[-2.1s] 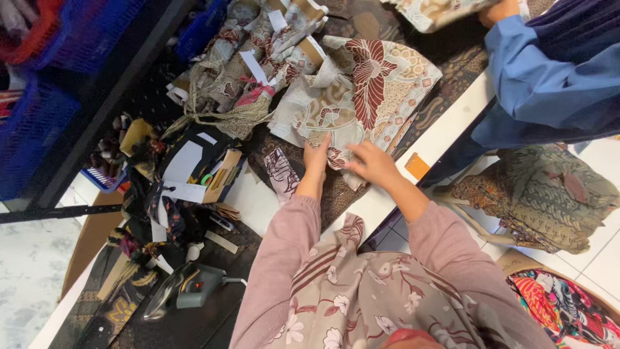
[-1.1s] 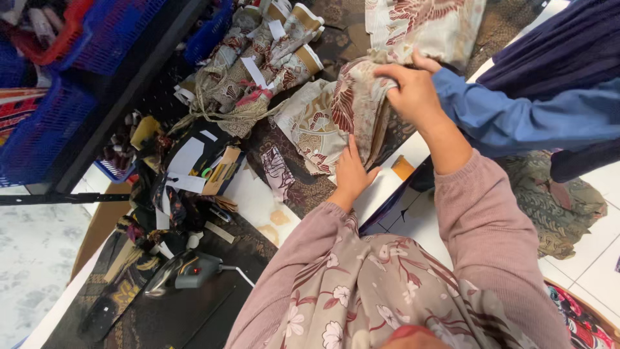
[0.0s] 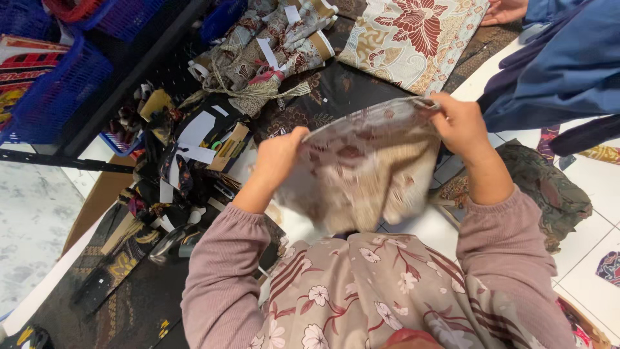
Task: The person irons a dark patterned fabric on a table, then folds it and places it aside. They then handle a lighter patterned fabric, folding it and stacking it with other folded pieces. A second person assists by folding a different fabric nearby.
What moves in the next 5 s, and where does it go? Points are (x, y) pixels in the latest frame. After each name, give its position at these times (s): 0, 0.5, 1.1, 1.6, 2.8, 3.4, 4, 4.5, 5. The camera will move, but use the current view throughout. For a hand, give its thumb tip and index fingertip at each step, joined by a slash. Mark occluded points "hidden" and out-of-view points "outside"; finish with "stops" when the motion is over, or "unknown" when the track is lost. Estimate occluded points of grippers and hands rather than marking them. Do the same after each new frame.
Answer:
light batik panel with maroon flower: (363, 160) (339, 80) (319, 71) (332, 98) (440, 9) (432, 17) (371, 86) (354, 108) (338, 100)
left hand: (301, 151)/(305, 139) (300, 140)/(302, 133) (319, 165)/(317, 155) (327, 159)/(323, 151) (303, 131)/(305, 136) (305, 134)/(300, 133) (307, 143)/(293, 136) (309, 144)/(291, 136) (321, 172)/(329, 174)
right hand: (431, 116)/(421, 106) (401, 168)/(392, 160) (372, 174)/(377, 154) (352, 165)/(350, 148) (359, 155)/(360, 130) (359, 157)/(359, 133) (382, 161)/(379, 147) (395, 165)/(383, 153) (403, 163)/(392, 155)

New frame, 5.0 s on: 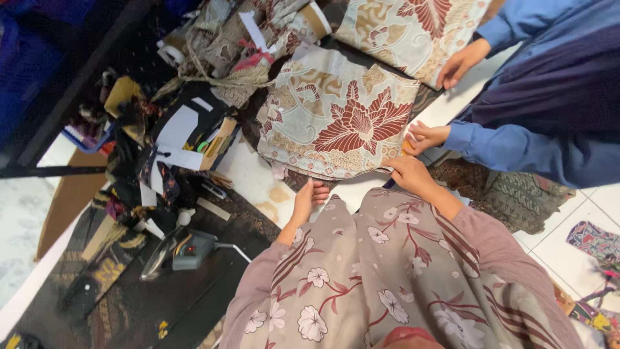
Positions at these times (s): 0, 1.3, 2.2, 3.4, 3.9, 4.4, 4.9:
light batik panel with maroon flower: (337, 118) outside outside (345, 102) (396, 53) (378, 67) (327, 129)
light batik panel with maroon flower: (412, 34) (409, 21) (364, 1) (313, 197) (334, 169) hidden hidden
left hand: (308, 181)/(318, 184) (325, 149)/(317, 133) (365, 120)/(374, 89) (284, 223)/(286, 213) (335, 140)/(330, 132) (335, 153)/(332, 149) (329, 240)/(322, 226)
right hand: (393, 173)/(382, 166) outside (359, 87)/(353, 79) (359, 119)/(362, 122) (348, 125)/(341, 118) (353, 152)/(349, 140) (340, 225)/(331, 220)

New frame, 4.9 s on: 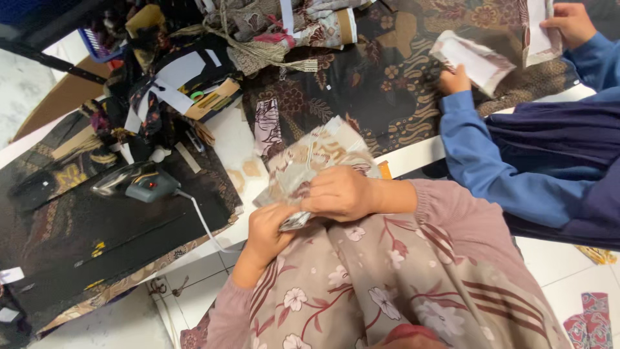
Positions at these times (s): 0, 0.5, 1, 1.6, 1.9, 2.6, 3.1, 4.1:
light batik panel with maroon flower: (312, 167) (164, 297) (129, 301) (135, 276) (154, 271) (169, 236) (167, 225) (106, 195)
grey clothes iron: (139, 183) (139, 183) (140, 158) (251, 121) (266, 124) stops
dark patterned ironing mat: (107, 228) (107, 228) (107, 228) (107, 228) (107, 228) (101, 219) (111, 209) (93, 193)
left hand: (301, 221)/(299, 207) (126, 348)/(168, 305) (194, 275)/(196, 264) (205, 250)/(203, 238) (217, 245)/(216, 233) (181, 211)/(191, 205) (165, 201)/(174, 194) (166, 181)/(159, 180)
right hand: (314, 214)/(307, 206) (288, 141)/(285, 135) (163, 165)/(166, 151) (254, 123)/(260, 120) (259, 167)/(267, 153) (189, 163)/(213, 170) (255, 187)/(255, 183) (224, 167)/(221, 155)

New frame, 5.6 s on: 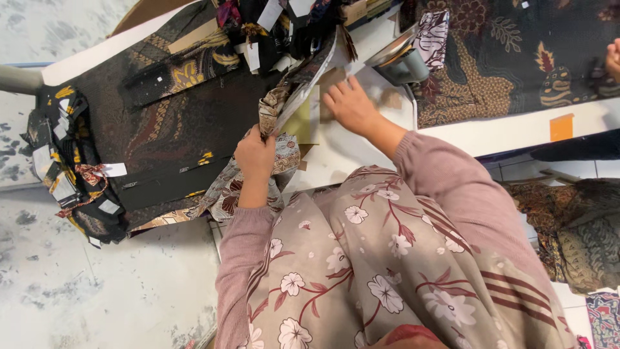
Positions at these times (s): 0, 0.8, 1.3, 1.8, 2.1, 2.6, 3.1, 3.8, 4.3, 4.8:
light batik panel with maroon flower: (276, 163) (363, 220) (399, 245) (451, 255) (508, 227) outside (603, 225) outside (422, 210) (563, 202)
dark patterned ironing mat: (184, 126) (224, 179) stops
left hand: (274, 132)/(265, 127) (355, 208)/(335, 191) (391, 241)/(390, 230) (438, 254)/(426, 222) (428, 219)/(437, 192) (464, 217)/(484, 201) (530, 287)/(526, 256) (485, 212)/(506, 205) (289, 240)/(311, 231) (476, 141)/(513, 133)
right hand: (337, 103)/(333, 97) (395, 216)/(379, 163) (409, 224)/(413, 229) (485, 245)/(488, 241) outside outside outside outside (534, 230)/(512, 198) outside

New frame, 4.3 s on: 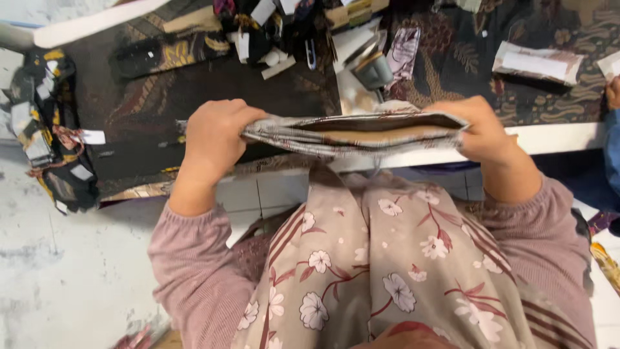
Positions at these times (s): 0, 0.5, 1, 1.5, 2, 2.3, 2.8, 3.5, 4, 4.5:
light batik panel with maroon flower: (356, 134) (469, 140) (501, 40) (427, 51) stops
batik cuff piece with white interfacing: (610, 66) (610, 66) (610, 66) outside (558, 4) (520, 29) outside (461, 44) (469, 53) (474, 49)
orange ruler strip: outside outside outside outside outside outside outside outside (515, 19) (501, 13)
left hand: (248, 134)/(264, 122) (387, 69)/(408, 60) outside (418, 87)/(430, 73) (478, 48)/(481, 13) (484, 26)/(482, 22) outside (429, 46)/(422, 45) (414, 61)/(414, 54) (443, 51)/(449, 31)
right hand: (438, 152)/(425, 132) (577, 168)/(566, 156) (472, 131)/(463, 107) (583, 23)/(593, 6) outside/(553, 6) (551, 7)/(552, 8) (618, 33)/(618, 35) outside (427, 64)/(428, 57) (491, 59)/(494, 51)

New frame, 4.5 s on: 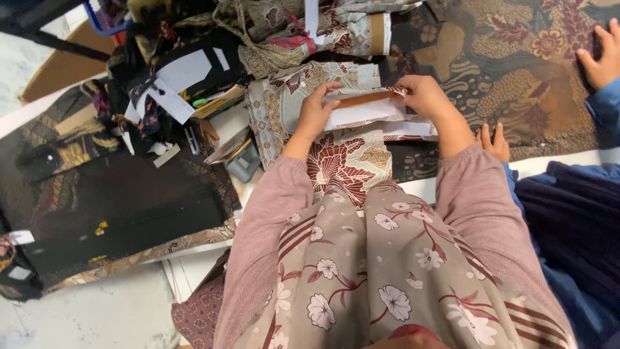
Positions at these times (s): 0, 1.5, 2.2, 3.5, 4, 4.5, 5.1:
batik cuff piece with white interfacing: (364, 109) (387, 103) (391, 102) (390, 107) stops
left hand: (339, 104)/(339, 84) (376, 91)/(371, 90) (379, 87)/(380, 85) (387, 90)/(391, 86) (387, 88)/(387, 86) (386, 88)/(386, 84) (372, 98)/(383, 86)
right hand: (391, 101)/(393, 91) (416, 92)/(413, 84) (421, 89)/(422, 87) (418, 92)/(413, 78) (415, 91)/(416, 85) (415, 93)/(417, 87) (425, 98)/(422, 91)

